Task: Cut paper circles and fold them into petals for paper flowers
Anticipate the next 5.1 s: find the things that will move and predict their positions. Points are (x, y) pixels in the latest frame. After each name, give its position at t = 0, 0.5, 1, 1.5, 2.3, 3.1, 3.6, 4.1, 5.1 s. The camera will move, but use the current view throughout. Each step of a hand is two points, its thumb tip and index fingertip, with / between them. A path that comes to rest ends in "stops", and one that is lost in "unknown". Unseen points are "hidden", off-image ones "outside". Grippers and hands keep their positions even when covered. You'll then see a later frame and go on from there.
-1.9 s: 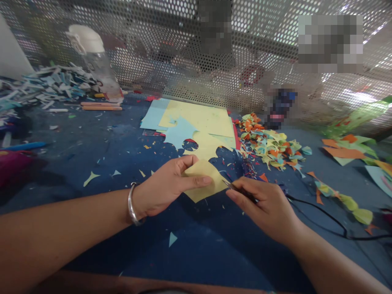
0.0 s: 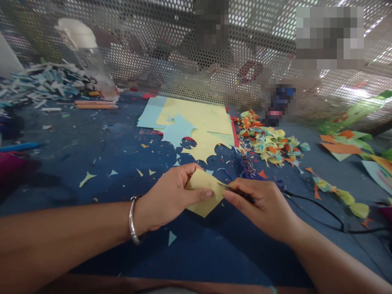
yellow paper square: (204, 193) (205, 199) (205, 203) (205, 206) (205, 207) (203, 204) (200, 196) (206, 209) (209, 212)
left hand: (219, 192)/(206, 187) (218, 196)/(206, 189) (222, 199)/(206, 191) (222, 200)/(210, 196) (224, 201)/(214, 208) (218, 186)/(214, 190) (215, 174)/(211, 182) (220, 184)/(216, 195) (221, 187)/(217, 201)
right hand: (224, 192)/(234, 206) (223, 194)/(232, 207) (222, 197)/(232, 211) (222, 198)/(234, 212) (220, 198)/(235, 212) (221, 195)/(219, 198) (222, 193)/(211, 185) (224, 195)/(211, 186) (223, 194)/(213, 191)

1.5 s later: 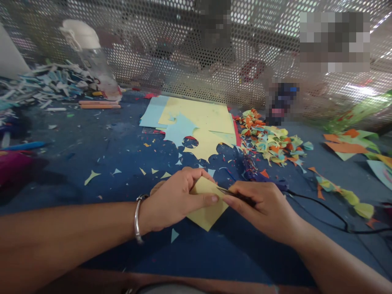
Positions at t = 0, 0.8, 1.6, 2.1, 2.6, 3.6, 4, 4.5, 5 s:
yellow paper square: (207, 204) (208, 205) (205, 202) (202, 195) (208, 207) (211, 211) (212, 212) (213, 216) (211, 219)
dark thread snips: (238, 196) (236, 196) (238, 192) (238, 188) (238, 189) (238, 191) (237, 191) (237, 194) (237, 195)
left hand: (224, 198)/(212, 194) (226, 199)/(216, 206) (220, 185)/(216, 189) (217, 173)/(213, 181) (222, 182)/(218, 193) (223, 186)/(219, 199) (223, 187)/(219, 200) (227, 196)/(221, 206) (227, 197)/(216, 211)
right hand: (224, 196)/(236, 210) (222, 197)/(237, 211) (223, 194)/(221, 197) (224, 192)/(213, 184) (226, 193)/(213, 185) (225, 193)/(215, 190) (226, 193)/(218, 194) (225, 195)/(219, 198) (225, 197)/(220, 201)

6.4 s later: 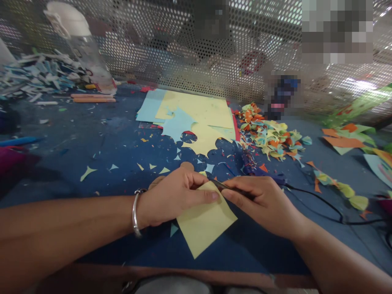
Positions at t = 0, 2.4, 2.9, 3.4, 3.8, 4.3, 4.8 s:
yellow paper square: (205, 220) (177, 224) stops
dark thread snips: (235, 191) (227, 193) (226, 193) (226, 193) (225, 193) (223, 201) (227, 205)
thin yellow paper strip: hidden (216, 184) (213, 183) (214, 184) (214, 185) (215, 191) (225, 172)
right hand: (223, 191)/(223, 202) (214, 195)/(219, 196) (215, 195)/(214, 195) (217, 196)/(220, 201) (215, 197)/(230, 203) (214, 206)/(217, 202) (222, 190)/(218, 181)

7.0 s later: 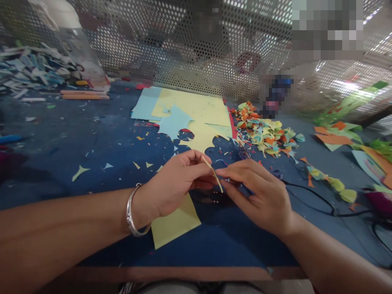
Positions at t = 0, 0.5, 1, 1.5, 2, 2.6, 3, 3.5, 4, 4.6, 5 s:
thin yellow paper strip: (215, 175) (218, 182) (216, 184) (219, 187) (221, 185) (221, 186) (216, 163) (205, 157) stops
left hand: (216, 169)/(210, 166) (222, 176)/(216, 174) (217, 192)/(217, 170) (220, 191)/(220, 171) (228, 189)/(219, 170) (227, 190)/(221, 172) (220, 170)/(210, 157) (208, 151)/(198, 141) (213, 157)/(204, 147) (219, 162)/(207, 155) (218, 160)/(207, 155)
right hand: (227, 182)/(217, 175) (228, 185)/(219, 184) (220, 184)/(216, 183) (221, 182)/(223, 177) (223, 181)/(223, 175) (222, 179)/(223, 175) (235, 168)/(236, 167) (219, 190)/(217, 194) (228, 177)/(225, 180) (229, 174)/(225, 175) (245, 161)/(243, 164)

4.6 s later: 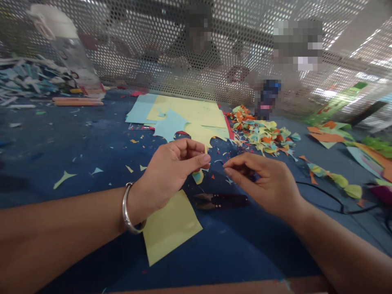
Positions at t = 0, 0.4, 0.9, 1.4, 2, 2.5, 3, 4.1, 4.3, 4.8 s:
thin yellow paper strip: (206, 152) (205, 151) (206, 151) (208, 152) (206, 152) (211, 161) (209, 156) (215, 185) (214, 188) (216, 195)
left hand: (218, 156)/(205, 151) (217, 155)/(204, 152) (215, 157)/(205, 153) (215, 160)/(207, 155) (216, 160)/(206, 156) (221, 168)/(211, 164) (217, 161)/(209, 159) (223, 167)/(215, 187) (228, 169)/(215, 188) (229, 184)/(215, 193)
right hand: (229, 171)/(225, 173) (245, 157)/(243, 161) (242, 176)/(241, 180) (241, 179)/(235, 178) (240, 178)/(233, 175) (240, 179)/(238, 181) (234, 189)/(232, 192) (237, 182)/(237, 188) (237, 184)/(238, 190) (239, 185)/(239, 191)

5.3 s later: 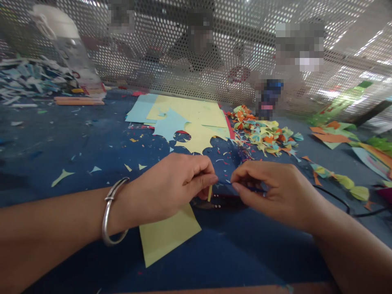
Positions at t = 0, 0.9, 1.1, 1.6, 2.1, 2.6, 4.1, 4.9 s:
thin yellow paper strip: (210, 193) (212, 191) (212, 192) (213, 190) (212, 190) (211, 190) (205, 159) (203, 151)
left hand: (219, 178)/(210, 195) (223, 186)/(217, 182) (223, 186)/(218, 171) (223, 177)/(214, 169) (222, 187)/(208, 177) (217, 188)/(203, 179) (211, 162)/(199, 144) (208, 151)/(200, 150)
right hand: (236, 185)/(234, 190) (234, 187)/(234, 195) (235, 188)/(236, 198) (235, 189)/(238, 202) (231, 190)/(235, 198) (230, 192)/(233, 201) (235, 178)/(236, 188) (236, 176)/(238, 187)

